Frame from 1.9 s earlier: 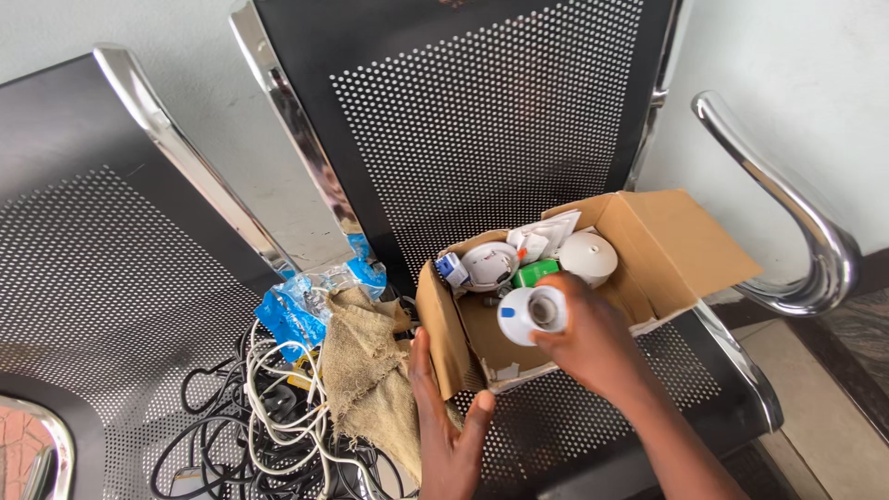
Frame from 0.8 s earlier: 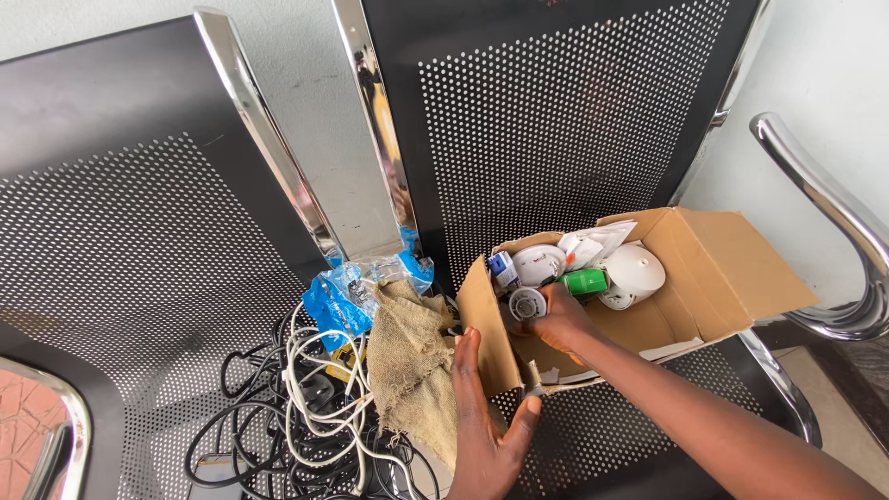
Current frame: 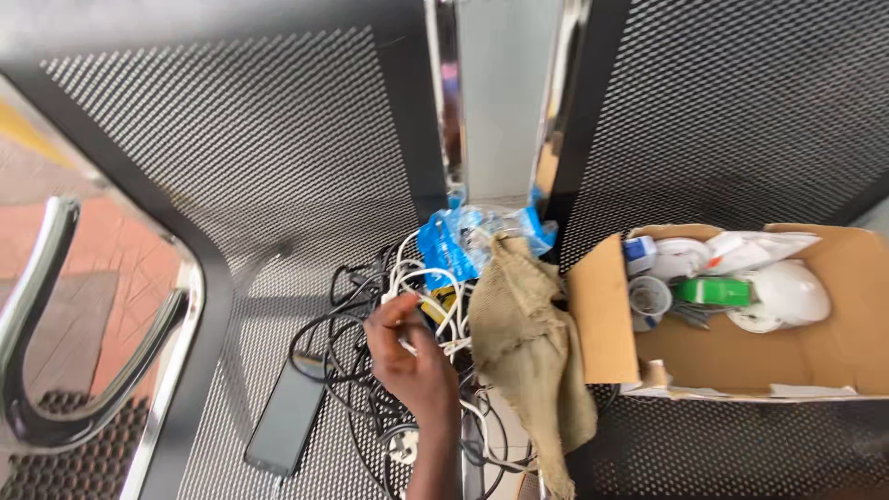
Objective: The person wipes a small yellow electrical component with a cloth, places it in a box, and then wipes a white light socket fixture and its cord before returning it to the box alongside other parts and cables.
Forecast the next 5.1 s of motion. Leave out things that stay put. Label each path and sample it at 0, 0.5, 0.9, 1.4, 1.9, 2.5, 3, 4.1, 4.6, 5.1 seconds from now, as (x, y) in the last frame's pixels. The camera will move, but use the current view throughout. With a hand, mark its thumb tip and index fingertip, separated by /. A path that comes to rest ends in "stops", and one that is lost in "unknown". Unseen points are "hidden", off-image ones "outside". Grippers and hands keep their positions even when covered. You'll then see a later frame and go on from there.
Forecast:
small yellow SIM card: (439, 303) (439, 303) (439, 303) (439, 303) (394, 306) (413, 266) (430, 255) (417, 289) (421, 273) (419, 291)
beige cloth: (531, 347) (531, 347) (531, 347) (531, 347) (508, 323) (518, 317) (517, 302) (532, 341) (536, 343) (513, 360)
left hand: (411, 323)/(414, 302) (437, 314)/(420, 296) (444, 313)/(421, 306) (441, 312)/(430, 315) (389, 297)/(379, 314) (378, 272)/(397, 267) (377, 265)/(433, 229) (368, 281)/(429, 245) (381, 274)/(424, 239) (409, 279)/(420, 254)
right hand: (601, 339)/(585, 318) (396, 354)/(398, 342) (384, 349)/(391, 342) (475, 301)/(477, 308) (500, 283)/(512, 284) (527, 270)/(535, 250) (525, 270)/(540, 232) (445, 307)/(427, 274) (439, 325)/(422, 289) (474, 326)/(458, 319)

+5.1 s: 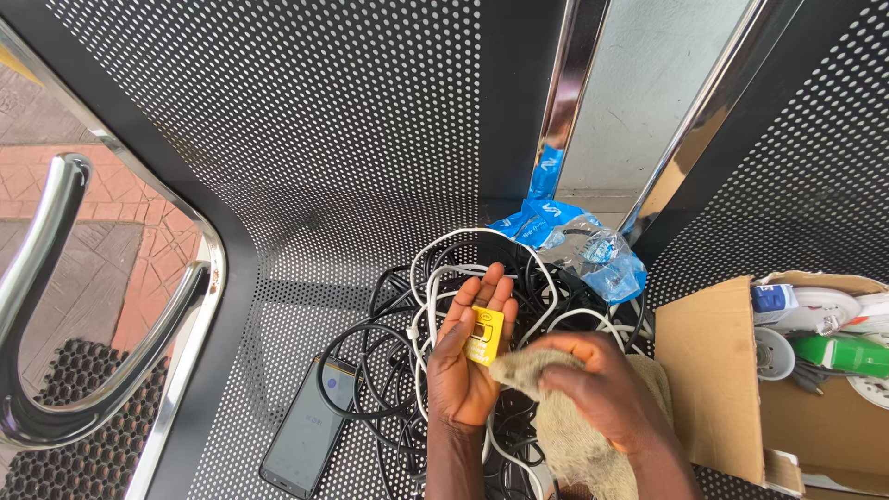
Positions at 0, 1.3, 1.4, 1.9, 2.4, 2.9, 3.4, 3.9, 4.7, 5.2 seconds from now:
beige cloth: (583, 424) (617, 407) (618, 410) (618, 410) (618, 405) (623, 406) (614, 407) (615, 408) (621, 407) (625, 406)
left hand: (466, 310)/(480, 277) (433, 303)/(488, 266) (440, 302)/(492, 268) (469, 310)/(484, 267) (414, 313)/(477, 264) (416, 306)/(489, 271) (435, 303)/(484, 265) stops
right hand: (540, 377)/(519, 363) (499, 381)/(478, 356) (517, 379)/(496, 364) (514, 340)/(506, 295) (497, 379)/(468, 354) (533, 333)/(525, 289) (475, 360)/(468, 330) (485, 337)/(486, 303) (492, 356)/(487, 335) (515, 324)/(517, 305)

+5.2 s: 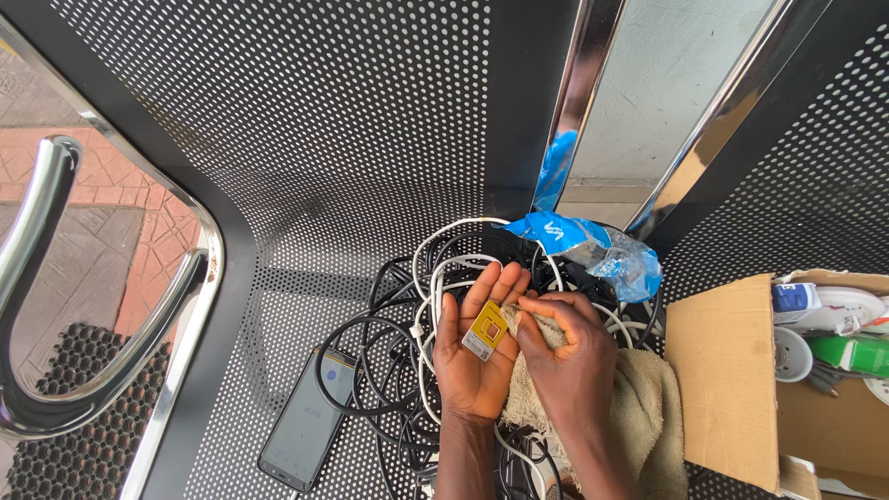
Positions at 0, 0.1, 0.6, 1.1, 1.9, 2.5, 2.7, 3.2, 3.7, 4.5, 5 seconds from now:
small yellow SIM card: (485, 331) (486, 330) (486, 333) (486, 336) (484, 327) (491, 335) (494, 335) (492, 332) (493, 337) (510, 345) (536, 367)
beige cloth: (632, 410) (633, 411) (574, 427) (634, 417) (632, 416) (639, 417) (571, 421) (558, 425) (563, 412) (576, 432) (583, 432)
blue and clear plastic bag: (590, 251) (590, 251) (590, 251) (574, 286) (588, 290) (586, 289) (609, 307) (598, 313) (615, 310) (643, 338) (657, 314)
left hand: (444, 296)/(497, 264) (445, 298)/(496, 265) (443, 298)/(500, 267) (449, 297)/(504, 267) (442, 299)/(507, 272) (446, 297)/(494, 306) (447, 298)/(486, 313) (443, 296)/(478, 319) (445, 297)/(484, 320) (466, 296)/(490, 339) (525, 310)/(521, 349)
right hand: (521, 322)/(524, 302) (513, 328)/(515, 306) (523, 333)/(519, 313) (509, 349)/(509, 331) (482, 371)/(471, 351) (518, 345)/(515, 327) (551, 327)/(551, 307) (511, 357)/(515, 341) (543, 330)/(548, 315) (546, 361)/(556, 341) (566, 353)/(573, 329)

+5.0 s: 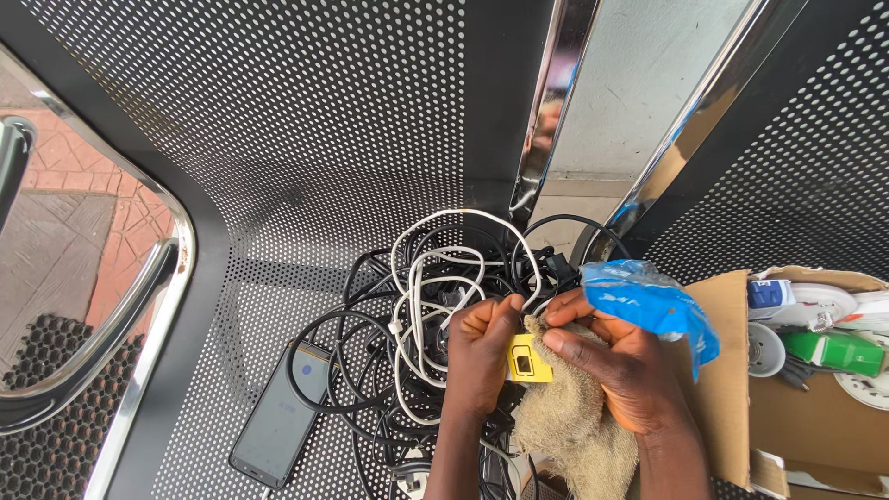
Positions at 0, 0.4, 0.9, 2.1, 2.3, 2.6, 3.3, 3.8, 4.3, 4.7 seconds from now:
small yellow SIM card: (526, 358) (508, 339) (506, 335) (543, 338) (543, 342) (518, 314) (534, 308) (525, 291) (520, 286) (515, 286)
beige cloth: (572, 424) (573, 426) (570, 418) (583, 421) (583, 425) (575, 415) (562, 400) (551, 387) (539, 381) (537, 377)
blue and clear plastic bag: (650, 306) (629, 322) (621, 314) (725, 294) stops
left hand: (516, 300)/(512, 340) (483, 286)/(497, 315) (466, 290)/(522, 316) (557, 341)/(543, 331) (556, 343)/(543, 334) (529, 312)/(519, 307) (510, 300)/(526, 303) (514, 301)/(507, 286) (513, 307)/(506, 309) (497, 298)/(499, 305)
right hand: (557, 344)/(564, 320) (537, 370)/(542, 331) (532, 341)/(536, 302) (572, 318)/(570, 301) (565, 328)/(562, 313) (556, 336)/(559, 319) (569, 314)/(582, 304) (572, 305)/(588, 289) (550, 308)/(566, 297) (560, 304)/(573, 294)

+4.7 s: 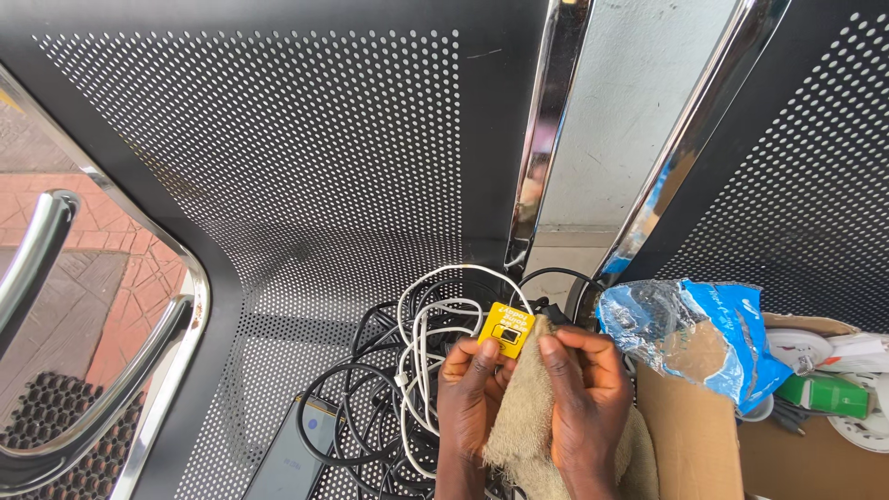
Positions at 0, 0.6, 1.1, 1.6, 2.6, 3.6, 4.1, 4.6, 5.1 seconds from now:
small yellow SIM card: (506, 331) (504, 338) (509, 339) (489, 330) (501, 333) (500, 338) (490, 356) (493, 344) (499, 352)
beige cloth: (528, 419) (549, 419) (586, 440) (569, 451) (583, 452) (537, 437) (555, 441) (558, 451) (555, 451)
left hand: (488, 342)/(490, 350) (495, 348)/(489, 354) (496, 355)/(513, 314) (413, 340)/(482, 300) (444, 336)/(497, 309) (498, 361)/(496, 307) (478, 340)/(505, 309) (440, 338)/(497, 306) (454, 335)/(513, 307)
right hand: (547, 348)/(559, 338) (569, 345)/(576, 330) (522, 353)/(525, 323) (493, 415)/(477, 396) (498, 389)/(482, 369) (518, 361)/(512, 342) (509, 355)/(506, 331) (495, 381)/(485, 361) (524, 353)/(518, 328)

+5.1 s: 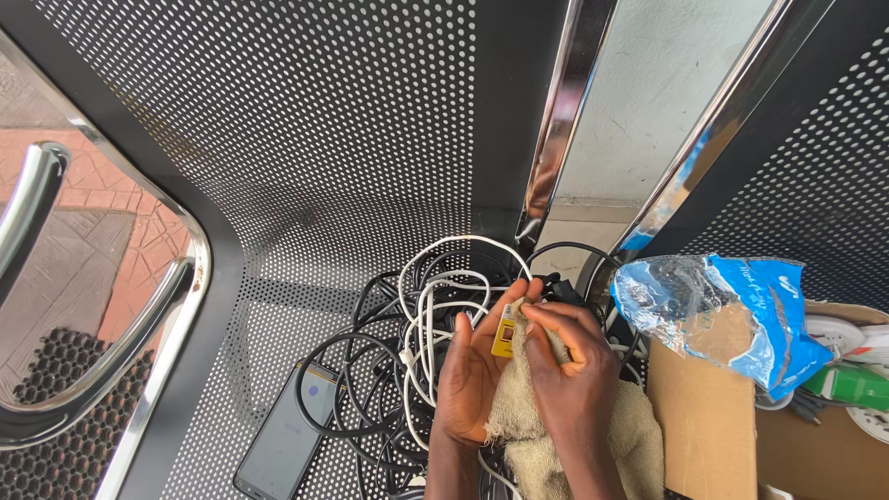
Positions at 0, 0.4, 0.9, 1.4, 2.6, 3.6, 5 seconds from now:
beige cloth: (563, 433) (568, 440) (554, 430) (558, 440) (564, 444) (566, 452) (571, 449)
left hand: (460, 311)/(523, 283) (436, 317)/(503, 284) (425, 314)/(498, 282) (448, 319)/(509, 288) (437, 319)/(505, 288) (537, 353)/(531, 289) (439, 319)/(507, 293)
right hand: (534, 332)/(528, 306) (502, 367)/(489, 346) (557, 348)/(544, 334) (511, 334)/(518, 308) (522, 358)/(516, 335) (529, 371)/(525, 356) (509, 381)/(510, 360)

